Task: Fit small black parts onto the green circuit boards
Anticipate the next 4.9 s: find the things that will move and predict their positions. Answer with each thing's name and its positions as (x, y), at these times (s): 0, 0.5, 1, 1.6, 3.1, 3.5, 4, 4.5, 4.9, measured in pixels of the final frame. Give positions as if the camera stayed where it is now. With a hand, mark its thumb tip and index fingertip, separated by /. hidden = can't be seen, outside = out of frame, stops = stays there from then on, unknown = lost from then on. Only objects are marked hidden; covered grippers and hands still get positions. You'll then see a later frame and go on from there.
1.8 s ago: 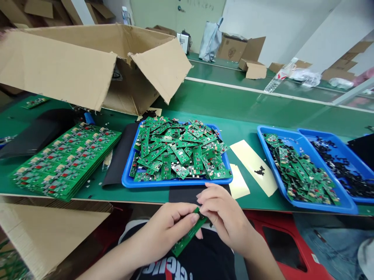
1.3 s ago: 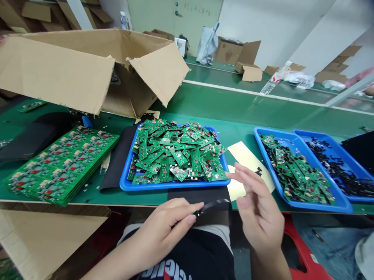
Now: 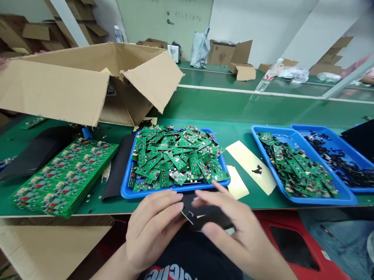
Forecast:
small green circuit board: (187, 215) (184, 212) (184, 211) (180, 208) (192, 206) (190, 206) (191, 207) (192, 203) (191, 195)
thin black tape strip: (198, 222) (190, 212) (192, 209) (185, 199) (206, 222) (198, 214) (200, 211) (194, 202) (193, 196)
left hand: (183, 212)/(186, 209) (190, 222)/(185, 204) (189, 221)/(186, 201) (178, 201)/(193, 210) (178, 205)/(191, 203) (178, 205)/(190, 200) (187, 210)/(193, 195) (190, 211)/(196, 191) (185, 202)/(193, 190)
right hand: (208, 228)/(198, 201) (192, 221)/(193, 223) (195, 211)/(189, 214) (197, 209)/(189, 214) (202, 215)/(188, 196) (199, 217)/(192, 205) (197, 212)/(191, 205) (197, 204)/(194, 209) (199, 198)/(192, 204)

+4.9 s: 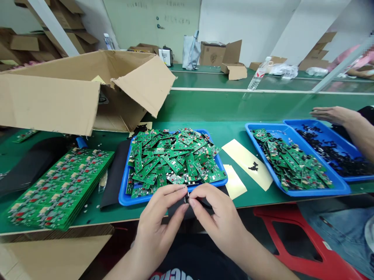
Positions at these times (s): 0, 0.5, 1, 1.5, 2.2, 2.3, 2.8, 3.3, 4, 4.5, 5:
small green circuit board: (186, 198) (202, 188) (196, 195) (194, 198) (192, 203) (192, 205) (192, 208) (190, 206) (189, 194) (189, 203) (191, 205)
thin black tape strip: (189, 198) (213, 200) (208, 205) (206, 207) (206, 210) (207, 210) (197, 209) (194, 205) (190, 190) (227, 175) (209, 202)
left hand: (181, 205)/(188, 193) (162, 199)/(161, 181) (165, 216)/(158, 193) (172, 221)/(161, 203) (172, 216)/(174, 209) (176, 215)/(178, 204) (191, 215)/(197, 197) (185, 214)/(193, 199) (185, 202)/(188, 189) (179, 199)/(188, 193) (182, 197)/(180, 189)
right hand: (194, 200)/(188, 206) (211, 187)/(209, 189) (206, 192)/(205, 194) (203, 194)/(201, 197) (203, 200)/(202, 203) (206, 201)/(205, 204) (204, 212)/(197, 214) (199, 208)/(191, 197) (199, 196)/(191, 206) (221, 172)/(216, 177) (200, 209)/(202, 198)

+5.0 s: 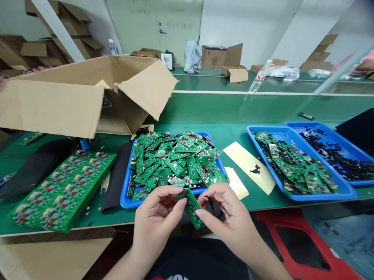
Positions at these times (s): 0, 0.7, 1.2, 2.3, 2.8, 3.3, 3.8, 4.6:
small green circuit board: (192, 208) (195, 204) (211, 198) hidden hidden hidden hidden hidden
small green circuit board: hidden hidden hidden hidden (145, 164) (181, 188) (177, 188) (192, 188)
thin black tape strip: (211, 205) (217, 204) (231, 201) hidden hidden (201, 196) (209, 201) (214, 186)
left hand: (184, 201)/(182, 192) (186, 193)/(184, 189) (207, 191)/(204, 184) (153, 165)/(151, 161) (139, 155)/(146, 154) (176, 178)/(182, 174) (178, 181)/(189, 179) (184, 187)/(191, 194)
right hand: (201, 212)/(204, 201) (206, 208)/(205, 202) (217, 203)/(218, 196) unknown

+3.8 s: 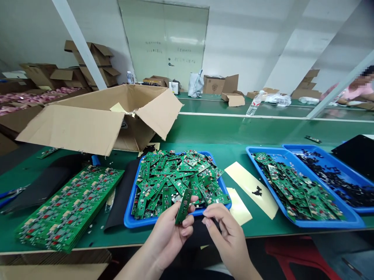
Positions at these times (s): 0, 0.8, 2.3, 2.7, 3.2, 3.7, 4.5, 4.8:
small green circuit board: (183, 207) (198, 207) (198, 221) (198, 224) (203, 219) (203, 216) stops
thin black tape strip: (214, 222) (219, 206) (207, 213) (207, 215) (207, 215) (207, 214) (207, 218) (204, 215)
left hand: (184, 200)/(195, 198) (191, 205)/(197, 213) (206, 219)/(205, 216) (206, 223)/(209, 209) (207, 221)/(211, 210) (204, 217)/(209, 213) (203, 215)/(207, 217) (203, 218)/(205, 232)
right hand: (209, 220)/(204, 220) (211, 213)/(216, 201) (215, 222)/(201, 207) (215, 222)/(208, 196) (213, 223)/(206, 199) (211, 222)/(204, 199) (211, 222)/(202, 205) (214, 218)/(205, 215)

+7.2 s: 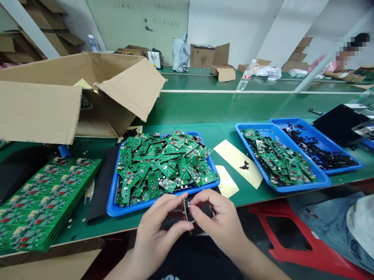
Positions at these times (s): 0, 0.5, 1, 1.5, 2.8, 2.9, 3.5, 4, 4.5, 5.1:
small green circuit board: (186, 212) (183, 213) (184, 224) (180, 221) (185, 202) (185, 205) (183, 208) (184, 207) (187, 214) (187, 211)
thin black tape strip: (192, 208) (189, 195) (195, 207) (192, 208) (203, 223) (205, 227) (193, 219) (190, 207) (186, 202) (188, 198)
left hand: (191, 222)/(191, 199) (184, 205)/(194, 194) (191, 215)/(203, 218) (189, 215)/(201, 222) (177, 202)/(187, 194) (174, 202)/(186, 200) (180, 210)/(183, 199) (182, 217)/(180, 193) (182, 210)/(191, 195) (181, 204)/(188, 195)
right hand: (191, 208)/(190, 212) (200, 202)/(192, 205) (202, 203)/(198, 211) (198, 211)/(190, 202) (228, 187)/(213, 180) (216, 191)/(205, 183) (192, 214)/(186, 206) (187, 211)/(189, 213) (192, 207)/(192, 216) (193, 205)/(190, 215)

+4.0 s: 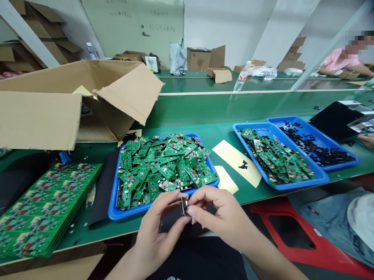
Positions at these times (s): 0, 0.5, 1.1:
thin black tape strip: (189, 207) (186, 203) (187, 199)
left hand: (182, 217)/(178, 194) (181, 211)/(189, 195) (181, 205)/(187, 195)
right hand: (186, 211)/(188, 213) (191, 207)/(192, 215) (192, 205)/(189, 215)

